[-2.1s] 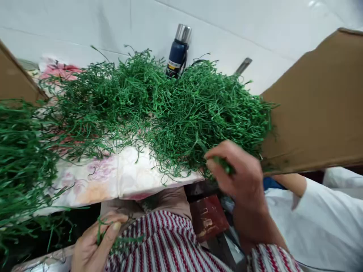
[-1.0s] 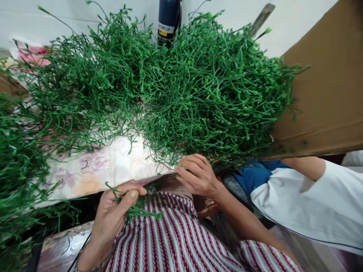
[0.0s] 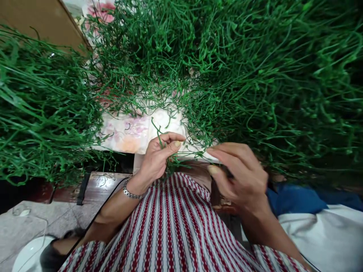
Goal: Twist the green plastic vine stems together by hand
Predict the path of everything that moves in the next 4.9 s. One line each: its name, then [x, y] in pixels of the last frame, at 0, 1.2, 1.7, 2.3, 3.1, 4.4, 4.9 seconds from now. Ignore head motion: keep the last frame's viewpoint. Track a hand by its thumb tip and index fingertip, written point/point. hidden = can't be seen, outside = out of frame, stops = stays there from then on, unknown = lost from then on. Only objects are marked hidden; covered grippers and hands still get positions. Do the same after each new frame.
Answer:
green plastic vine stem with sprigs: [164, 148] [173, 165] [168, 169] [147, 187] [163, 173] [151, 161] [154, 162]
left hand: [183, 141]/[183, 139] [171, 168]/[166, 174] [170, 175]/[155, 181] [153, 190]/[147, 196] [161, 175]/[150, 184] [152, 159]/[157, 153] [154, 164]/[157, 167]
right hand: [208, 164]/[204, 153] [174, 168]/[170, 165] [173, 171]/[170, 172] [176, 184]/[179, 193] [172, 176]/[166, 181] [153, 167]/[151, 159] [155, 171]/[157, 174]

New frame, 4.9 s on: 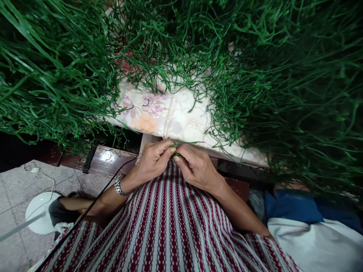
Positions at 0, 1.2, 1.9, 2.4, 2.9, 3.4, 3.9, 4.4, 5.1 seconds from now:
green plastic vine stem with sprigs: [175, 148] [163, 148] [156, 128] [159, 121] [146, 112] [164, 129] [149, 133] [171, 119] [166, 125]
left hand: [175, 149]/[177, 154] [167, 145]/[173, 153] [162, 131]/[167, 139] [166, 121]/[168, 132] [152, 106]/[154, 126] [160, 139]/[166, 136] [146, 136]/[145, 134] [163, 133]/[168, 127] [166, 139]/[164, 149]
right hand: [176, 157]/[176, 161] [173, 160]/[175, 165] [237, 131]/[243, 114] [237, 131]/[239, 121] [199, 156]/[194, 142] [167, 145]/[175, 152] [165, 142]/[164, 144] [184, 136]/[184, 136] [179, 139]/[176, 131]

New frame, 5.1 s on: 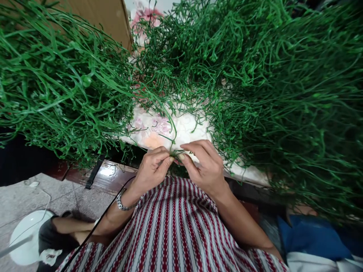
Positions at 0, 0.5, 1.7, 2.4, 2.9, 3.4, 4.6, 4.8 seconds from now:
green plastic vine stem with sprigs: [172, 145] [175, 151] [171, 151] [173, 156] [171, 154] [172, 183] [167, 154] [172, 154]
left hand: [172, 157]/[170, 166] [175, 165]/[173, 174] [170, 161]/[174, 161] [171, 164]/[169, 171] [172, 165]/[170, 170] [167, 178]/[163, 187] [170, 167]/[167, 164] [168, 166]/[167, 166]
right hand: [183, 158]/[181, 151] [180, 161]/[176, 160] [178, 162]/[175, 162] [177, 163]/[171, 161] [176, 163]/[170, 161] [172, 180]/[176, 188] [171, 165]/[170, 166] [170, 168]/[171, 167]

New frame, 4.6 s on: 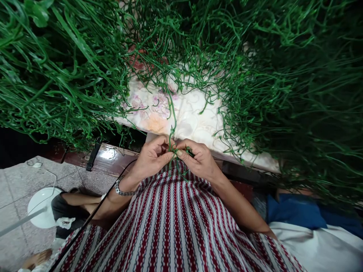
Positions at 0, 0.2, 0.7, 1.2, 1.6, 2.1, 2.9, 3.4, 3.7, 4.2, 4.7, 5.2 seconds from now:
green plastic vine stem with sprigs: [172, 139] [178, 139] [182, 145] [178, 146] [185, 143] [172, 142] [156, 134] [164, 136] [156, 137] [158, 127] [172, 117] [160, 104]
small bunch of green plastic buds: [189, 152] [189, 152] [189, 156] [189, 161] [185, 157] [190, 157] [197, 154] [182, 155] [188, 160] [193, 152] [212, 156] [226, 151]
left hand: [176, 154]/[172, 150] [173, 153]/[173, 153] [176, 157]/[165, 161] [170, 160]/[162, 168] [177, 154]/[164, 162] [174, 157]/[170, 165] [162, 139]/[165, 147] [171, 144]/[172, 152] [164, 144]/[168, 155] [172, 139]/[177, 146] [184, 126]/[179, 147] [175, 120]/[168, 144]
right hand: [177, 152]/[176, 152] [176, 155]/[176, 153] [184, 160]/[179, 162] [179, 164]/[180, 169] [173, 159]/[177, 160] [176, 163]/[180, 168] [183, 150]/[181, 156] [171, 154]/[174, 159] [175, 162]/[171, 165] [178, 151]/[180, 156] [193, 158]/[187, 163] [209, 148]/[197, 155]

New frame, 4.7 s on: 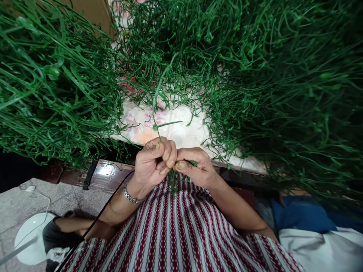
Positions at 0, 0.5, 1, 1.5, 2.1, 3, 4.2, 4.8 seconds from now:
green plastic vine stem with sprigs: [157, 133] [146, 123] [150, 119] [168, 135] [165, 136] [167, 142] [166, 142] [173, 147]
small bunch of green plastic buds: [193, 163] [205, 158] [201, 153] [198, 157] [188, 156] [184, 159] [181, 160] [179, 166]
left hand: [166, 140]/[165, 158] [157, 136]/[155, 156] [161, 124]/[162, 141] [167, 147]/[162, 131] [173, 154]/[171, 153] [168, 160]/[169, 159] [170, 161]/[170, 164] [170, 163]/[165, 169]
right hand: [176, 167]/[174, 172] [189, 156]/[183, 164] [186, 151]/[181, 148] [181, 152]/[183, 153] [171, 162]/[173, 148] [175, 159]/[173, 159] [173, 161]/[168, 155] [178, 162]/[172, 161]

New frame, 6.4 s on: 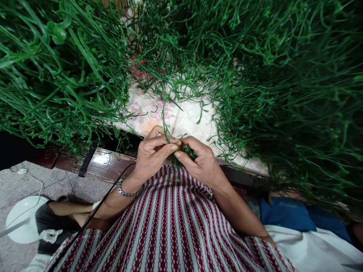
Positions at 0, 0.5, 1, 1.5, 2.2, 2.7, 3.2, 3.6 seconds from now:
green plastic vine stem with sprigs: [167, 136] [174, 131] [185, 129] [190, 121] [197, 120] [194, 113] [190, 112] [186, 116]
small bunch of green plastic buds: [189, 152] [201, 150] [211, 158] [215, 139] [234, 143] [214, 137] [206, 143] [209, 150]
left hand: [177, 147]/[179, 144] [182, 145]/[182, 144] [194, 143]/[185, 146] [205, 132]/[203, 130] [201, 110]/[196, 119] [210, 116]/[207, 122] [204, 118]/[199, 128] [203, 127]/[201, 138]
right hand: [177, 152]/[177, 149] [184, 150]/[187, 149] [199, 154]/[199, 162] [199, 138]/[196, 134] [222, 138]/[215, 142] [199, 136]/[197, 134] [196, 141]/[196, 146] [196, 149]/[198, 152]

